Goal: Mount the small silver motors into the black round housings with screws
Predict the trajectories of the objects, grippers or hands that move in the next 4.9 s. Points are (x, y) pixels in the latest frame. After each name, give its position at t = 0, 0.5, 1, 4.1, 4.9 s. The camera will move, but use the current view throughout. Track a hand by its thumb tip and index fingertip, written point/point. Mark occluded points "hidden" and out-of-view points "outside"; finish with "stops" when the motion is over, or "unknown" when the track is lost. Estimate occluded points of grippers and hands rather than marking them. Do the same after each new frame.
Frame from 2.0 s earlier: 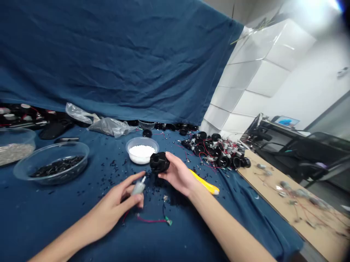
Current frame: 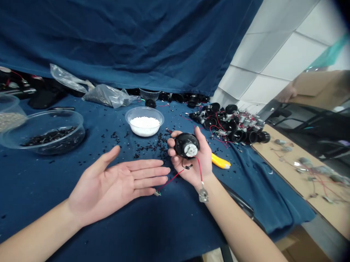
black round housing: (186, 144) (182, 146) (163, 158) (151, 207) (154, 177)
small silver motor with wires: (190, 151) (184, 154) (151, 170) (153, 200) (154, 176)
left hand: (123, 144)/(161, 162) (138, 152)/(150, 170) (153, 176)/(151, 180) unknown
right hand: (193, 125)/(175, 135) (189, 126)/(170, 140) (146, 160)/(150, 153) (131, 216)/(122, 181) outside

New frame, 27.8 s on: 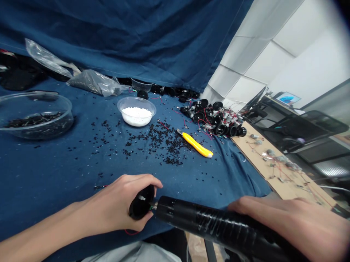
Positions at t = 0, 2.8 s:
black round housing: (142, 202) (134, 201)
small silver motor with wires: (142, 198) (133, 198)
left hand: (146, 209)/(161, 192) (130, 224)/(148, 207)

